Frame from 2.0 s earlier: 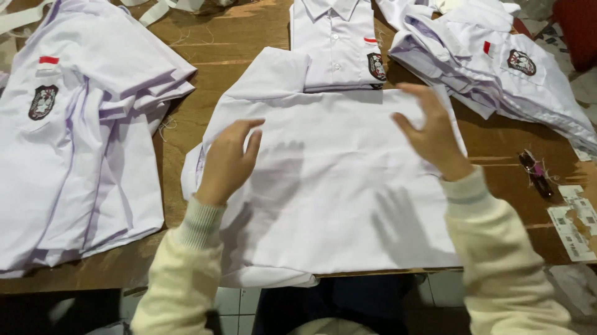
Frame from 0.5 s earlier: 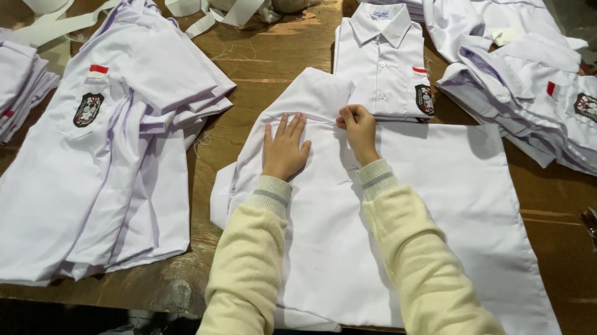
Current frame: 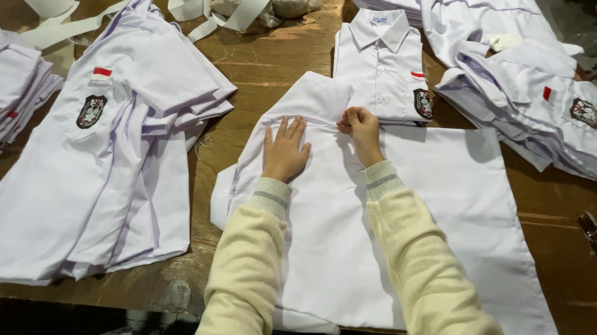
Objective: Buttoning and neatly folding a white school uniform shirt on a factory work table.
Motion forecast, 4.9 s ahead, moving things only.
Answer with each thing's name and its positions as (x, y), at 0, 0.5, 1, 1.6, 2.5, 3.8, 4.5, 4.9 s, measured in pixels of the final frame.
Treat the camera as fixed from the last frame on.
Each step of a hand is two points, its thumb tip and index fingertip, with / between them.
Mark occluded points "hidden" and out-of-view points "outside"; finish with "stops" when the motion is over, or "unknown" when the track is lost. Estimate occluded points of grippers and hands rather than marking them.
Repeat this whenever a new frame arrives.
white school uniform shirt: (356, 216) (356, 213) (372, 216) (372, 216) (368, 215) (350, 220) (363, 221) (365, 217)
right hand: (352, 107)/(346, 112) (467, 100)/(460, 105) outside outside (489, 271)/(514, 247) (267, 146)/(258, 128) (248, 217)/(230, 186) (247, 166)/(241, 138)

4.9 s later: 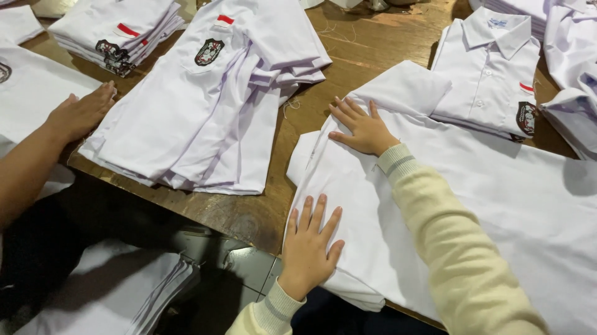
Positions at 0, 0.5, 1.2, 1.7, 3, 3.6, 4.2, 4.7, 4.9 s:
white school uniform shirt: (434, 212) (440, 206) (444, 202) (442, 204) (442, 203) (443, 204) (437, 202) (440, 205) (442, 206)
left hand: (343, 240)/(340, 209) (341, 158)/(343, 145) (337, 123)/(335, 122) (332, 105)/(325, 107) (347, 93)/(337, 93) (363, 104)/(360, 97) (339, 134)/(337, 107) (326, 221)/(323, 194) (326, 227)/(319, 197)
right hand: (328, 134)/(327, 108) (352, 154)/(354, 128) (358, 147)/(363, 129) (358, 146)/(364, 127) (366, 135)/(381, 117) (366, 135)/(380, 117) (364, 134)/(378, 117) (338, 203)/(341, 171) (331, 242)/(327, 209)

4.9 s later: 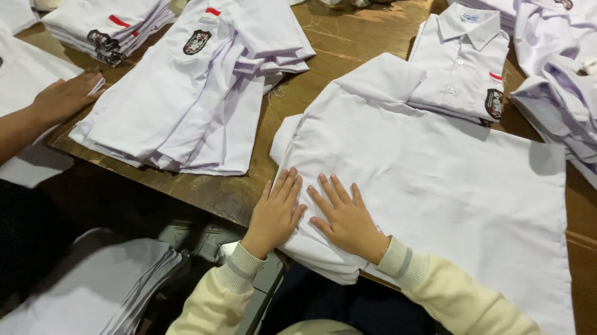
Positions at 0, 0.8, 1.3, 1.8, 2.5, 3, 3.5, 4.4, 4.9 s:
white school uniform shirt: (415, 184) (410, 191) (409, 189) (412, 192) (409, 189) (405, 191) (401, 192) (402, 191) (417, 189)
left hand: (306, 205)/(301, 178) (304, 211)/(303, 180) (302, 206)/(303, 178) (351, 160)/(346, 137) (356, 150)/(350, 134) (376, 133)/(371, 112) (377, 132)/(373, 112) (401, 130)/(406, 112) (325, 206)/(324, 176)
right hand: (310, 218)/(308, 188) (454, 267)/(480, 241) (511, 269)/(549, 255) (390, 223)/(398, 191) (512, 191)/(550, 179) (430, 149)/(435, 130) (515, 147)/(532, 139) (520, 150)/(543, 150) (450, 256)/(479, 230)

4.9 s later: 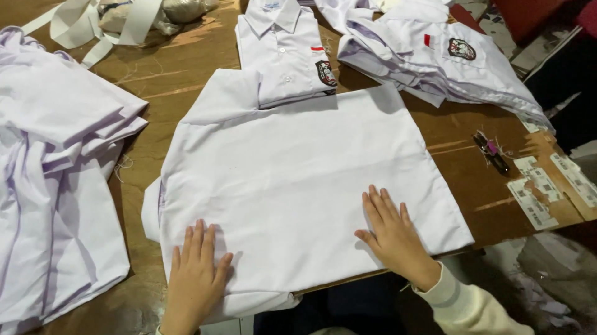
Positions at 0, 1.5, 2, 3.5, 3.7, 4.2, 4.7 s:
white school uniform shirt: (300, 186) (299, 189) (298, 187) (298, 184) (299, 189) (300, 198) (296, 200)
left hand: (229, 254)/(214, 224) (206, 248)/(195, 221) (212, 248)/(197, 218) (189, 322)/(187, 330) (184, 331)/outside outside/(165, 313) (159, 327)/(173, 316)
right hand: (357, 227)/(367, 190) (346, 196)/(348, 158) (394, 171)/(408, 141) (465, 235)/(477, 244) (475, 239)/(483, 247) (495, 263)/(479, 242) (498, 257)/(466, 240)

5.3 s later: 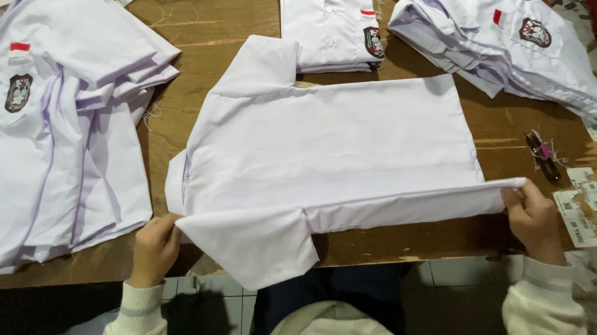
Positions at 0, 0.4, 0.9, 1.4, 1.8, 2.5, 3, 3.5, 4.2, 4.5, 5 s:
white school uniform shirt: (326, 163) (328, 155) (327, 155) (330, 152) stops
left hand: (182, 224)/(184, 226) (197, 198)/(193, 215) (198, 198)/(190, 212) (283, 220)/(277, 191) (284, 217)/(278, 185) (260, 224)/(265, 192) (238, 222)/(244, 220) (196, 152)/(193, 149) (215, 178)/(200, 183) stops
right hand: (506, 191)/(508, 199) (480, 172)/(488, 181) (478, 174)/(491, 180) (323, 228)/(328, 185) (324, 226)/(329, 184) (445, 188)/(462, 159) (444, 188)/(460, 160) (444, 188)/(459, 161) (444, 167)/(451, 164) (450, 164)/(455, 164) (446, 156)/(450, 157)

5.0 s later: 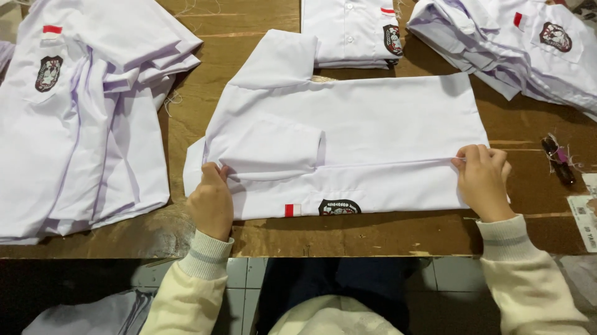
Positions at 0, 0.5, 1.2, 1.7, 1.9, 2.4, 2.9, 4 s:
left hand: (230, 167)/(213, 176) (294, 193)/(293, 184) (326, 209)/(326, 180) (325, 211)/(325, 181) (308, 215)/(311, 186) (245, 214)/(243, 186) (209, 176)/(208, 160) (251, 127)/(246, 116)
right hand: (458, 159)/(462, 160) (385, 182)/(391, 159) (326, 212)/(330, 180) (449, 187)/(465, 161) (448, 189)/(465, 162) (448, 189)/(462, 162) (440, 180)/(458, 154) (311, 147)/(322, 120)

